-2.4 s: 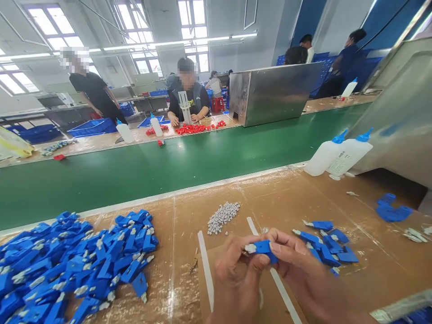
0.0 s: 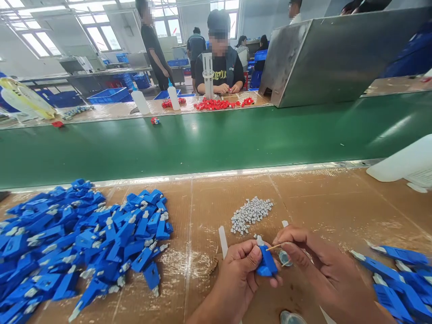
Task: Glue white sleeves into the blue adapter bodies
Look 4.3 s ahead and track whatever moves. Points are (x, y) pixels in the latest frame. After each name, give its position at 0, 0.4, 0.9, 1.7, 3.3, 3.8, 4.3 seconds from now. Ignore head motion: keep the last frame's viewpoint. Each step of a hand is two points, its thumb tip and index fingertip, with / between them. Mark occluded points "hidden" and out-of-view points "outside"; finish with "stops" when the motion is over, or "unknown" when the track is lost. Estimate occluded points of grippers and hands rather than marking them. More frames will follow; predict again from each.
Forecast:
blue adapter body with white tip: (266, 259) (266, 261) (263, 262) (216, 223) (228, 233) (238, 243) (252, 252)
thin wooden glue stick: (276, 247) (274, 249) (307, 303) outside hidden hidden hidden
left hand: (265, 244)/(273, 260) (266, 247)/(275, 260) (263, 247)/(269, 251) (215, 215)/(217, 213) (223, 225)/(230, 224) (230, 232)/(241, 233) (245, 245)/(256, 242)
right hand: (286, 240)/(279, 253) (285, 246)/(277, 256) (316, 295)/(311, 305) (263, 232)/(252, 239) unknown

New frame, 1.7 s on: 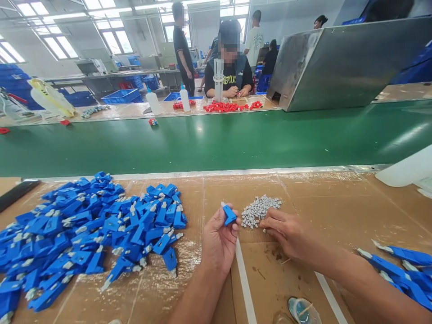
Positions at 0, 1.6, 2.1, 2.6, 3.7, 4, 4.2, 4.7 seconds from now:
blue adapter body with white tip: (229, 214) (240, 224) (249, 234) (264, 241) (270, 247) (273, 249) (271, 249) (275, 255)
small white sleeve: hidden hidden hidden (281, 232) (276, 239) (279, 241) (277, 243) (282, 247)
left hand: (228, 207)/(230, 206) (236, 216)/(241, 217) (242, 223)/(251, 225) (258, 233)/(266, 233) (268, 240)/(273, 245) (271, 242)/(277, 245) (272, 241)/(276, 247) (277, 244)/(280, 256)

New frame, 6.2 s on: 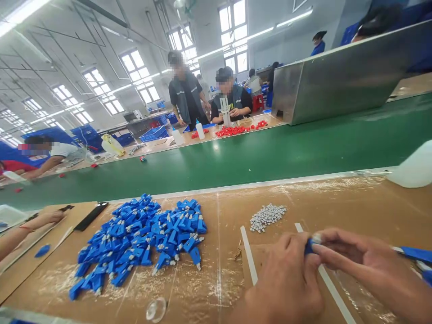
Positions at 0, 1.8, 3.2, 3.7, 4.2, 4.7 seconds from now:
blue adapter body with white tip: (311, 245) (272, 241) (271, 241) (268, 238) (259, 233) (260, 235)
thin wooden glue stick: hidden (304, 258) (291, 239) (303, 293) hidden hidden
left hand: (320, 264)/(319, 243) (269, 233)/(278, 239) (269, 232)/(279, 237) (266, 232)/(273, 232) (258, 226)/(263, 226) (257, 227)/(264, 229)
right hand: (313, 248)/(309, 247) (306, 239)/(306, 257) (301, 230)/(302, 242) (313, 274)/(307, 277) (289, 211)/(287, 218) (286, 212)/(291, 220)

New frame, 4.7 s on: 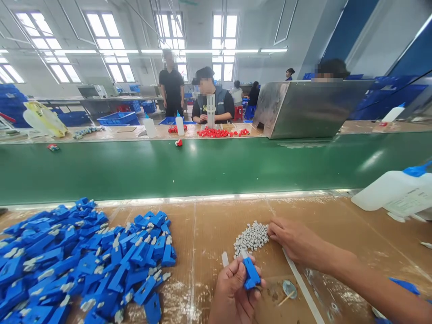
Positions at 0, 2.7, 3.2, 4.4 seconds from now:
blue adapter body with white tip: (250, 272) (252, 280) (262, 288) (267, 294)
small white sleeve: hidden hidden (282, 281) (273, 283)
left hand: (248, 262)/(252, 260) (251, 269)/(259, 268) (258, 275)/(269, 275) (266, 279)/(281, 280)

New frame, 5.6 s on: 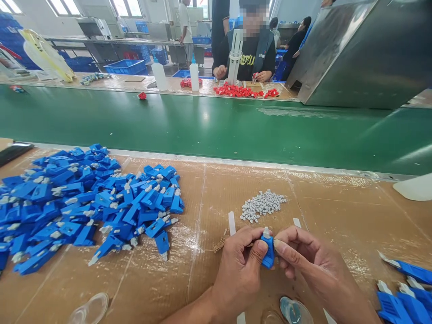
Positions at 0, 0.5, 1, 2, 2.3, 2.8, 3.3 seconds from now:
blue adapter body with white tip: (268, 250) (269, 253) (271, 255) (283, 288) (254, 266) hidden hidden
blue adapter body with white tip: hidden hidden hidden hidden hidden (414, 267) (393, 296)
small white sleeve: (274, 243) hidden hidden (283, 275) hidden hidden hidden
left hand: (270, 238)/(280, 241) (271, 241)/(279, 253) (273, 249)/(282, 252) (279, 268)/(302, 279) (241, 253)/(240, 246) (230, 236)/(236, 216) outside/(381, 278)
right hand: (274, 241)/(274, 255) (273, 244)/(274, 259) (279, 249)/(280, 262) (336, 311)/(272, 243) (348, 304)/(312, 262) (401, 253)/(406, 251) unknown

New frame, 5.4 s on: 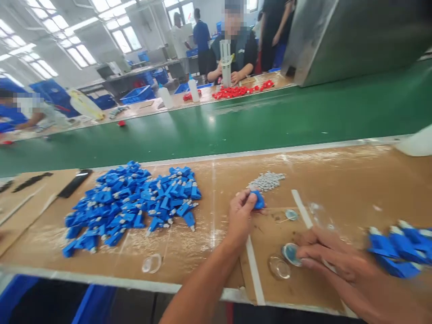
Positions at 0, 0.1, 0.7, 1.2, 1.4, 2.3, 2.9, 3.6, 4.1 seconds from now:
blue adapter body with white tip: (257, 200) (260, 201) (271, 206) (272, 207) (272, 208) (263, 201) (261, 202) (265, 205) (263, 205)
thin wooden glue stick: (297, 253) (299, 253) (282, 200) (279, 201) (279, 204) (294, 250) (294, 250) hidden hidden
left hand: (262, 192)/(262, 192) (263, 192)/(265, 193) (270, 195)/(278, 205) (271, 196)/(283, 207) (270, 196)/(282, 206) (264, 192)/(270, 198) (259, 191)/(268, 198) (261, 193)/(272, 201) (260, 193)/(271, 201)
right hand: (306, 260)/(302, 265) (305, 253)/(303, 264) (290, 195)/(284, 198) (285, 196)/(278, 198) (285, 198)/(278, 204) (297, 203)/(289, 204) (274, 185)/(274, 194) (279, 190)/(280, 199) (286, 186)/(283, 197)

